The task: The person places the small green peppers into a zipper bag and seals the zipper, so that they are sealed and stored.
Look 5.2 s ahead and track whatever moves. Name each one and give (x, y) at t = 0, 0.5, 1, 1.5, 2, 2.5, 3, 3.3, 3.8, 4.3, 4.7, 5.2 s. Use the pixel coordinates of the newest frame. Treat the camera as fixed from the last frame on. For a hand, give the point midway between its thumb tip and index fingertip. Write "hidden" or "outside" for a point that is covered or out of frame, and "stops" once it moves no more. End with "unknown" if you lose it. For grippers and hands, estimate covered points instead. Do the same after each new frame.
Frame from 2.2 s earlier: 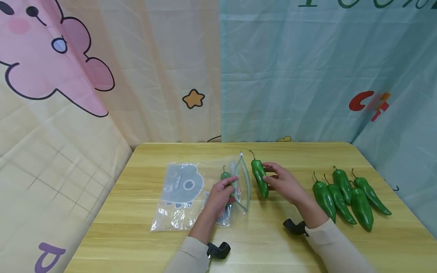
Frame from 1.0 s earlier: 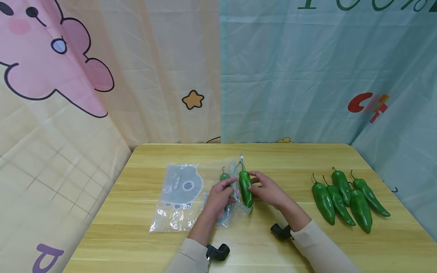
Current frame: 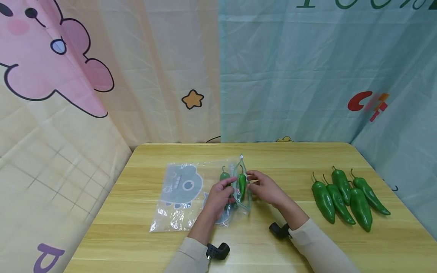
right hand: (246, 179) (242, 180) (251, 177) (266, 174) (282, 178) (295, 179) (310, 180) (318, 180) (324, 184) (323, 186) (321, 186) (316, 187)

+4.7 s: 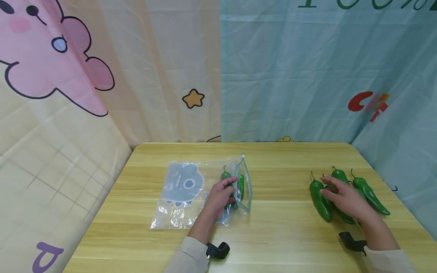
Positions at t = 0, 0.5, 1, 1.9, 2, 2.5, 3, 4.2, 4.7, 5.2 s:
green pepper: (321, 200) (317, 199) (316, 198) (313, 199) (314, 199) (314, 199) (314, 199) (313, 198) (309, 196) (302, 192)
right hand: (321, 185) (316, 187) (312, 189) (307, 191) (307, 191) (309, 192) (310, 190) (309, 188) (309, 186) (303, 181)

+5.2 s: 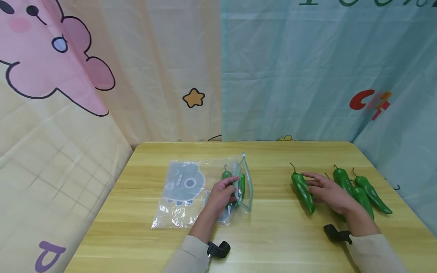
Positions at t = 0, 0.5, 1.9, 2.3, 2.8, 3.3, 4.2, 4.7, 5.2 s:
green pepper: (302, 192) (296, 189) (266, 179) (255, 177) (249, 180) (248, 186) (243, 187) (238, 188) (237, 188)
right hand: (304, 180) (297, 178) (269, 170) (259, 167) (252, 170) (250, 174) (248, 174) stops

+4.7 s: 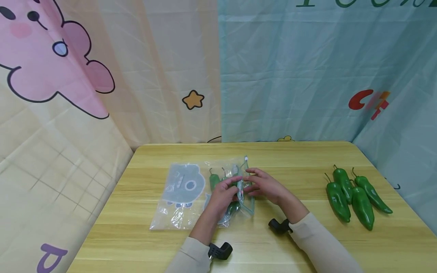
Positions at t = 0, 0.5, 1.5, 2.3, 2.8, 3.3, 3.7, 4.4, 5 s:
right hand: (245, 175) (245, 175) (260, 175) (281, 174) (299, 173) (310, 172) (324, 174) (340, 181) (337, 187)

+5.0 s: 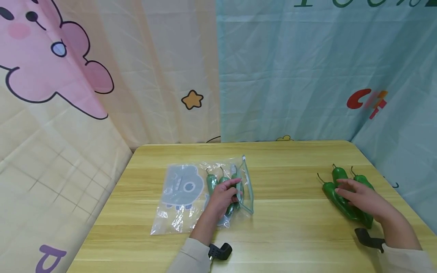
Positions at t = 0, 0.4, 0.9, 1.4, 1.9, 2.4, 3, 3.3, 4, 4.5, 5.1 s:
green pepper: (339, 200) (337, 201) (335, 201) (334, 201) (333, 200) (324, 199) (308, 195) (301, 192) (291, 187) (283, 183) (272, 180)
right hand: (336, 186) (333, 189) (329, 192) (327, 193) (326, 191) (318, 186) (304, 182) (297, 179) (289, 173) (282, 170) (272, 167)

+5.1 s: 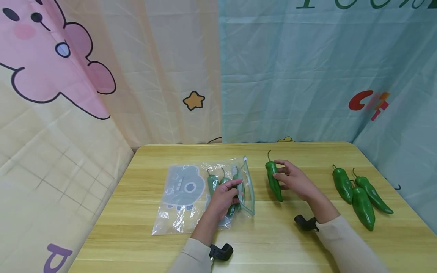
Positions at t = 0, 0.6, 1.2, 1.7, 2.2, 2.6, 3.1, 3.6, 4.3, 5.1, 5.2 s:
green pepper: (274, 180) (264, 177) (256, 177) (249, 182) (249, 188) (249, 189) (247, 189) (243, 190) stops
right hand: (274, 168) (265, 165) (257, 164) (250, 170) (248, 176) (247, 177) (248, 176) (246, 175) (248, 175) (257, 171) (261, 169)

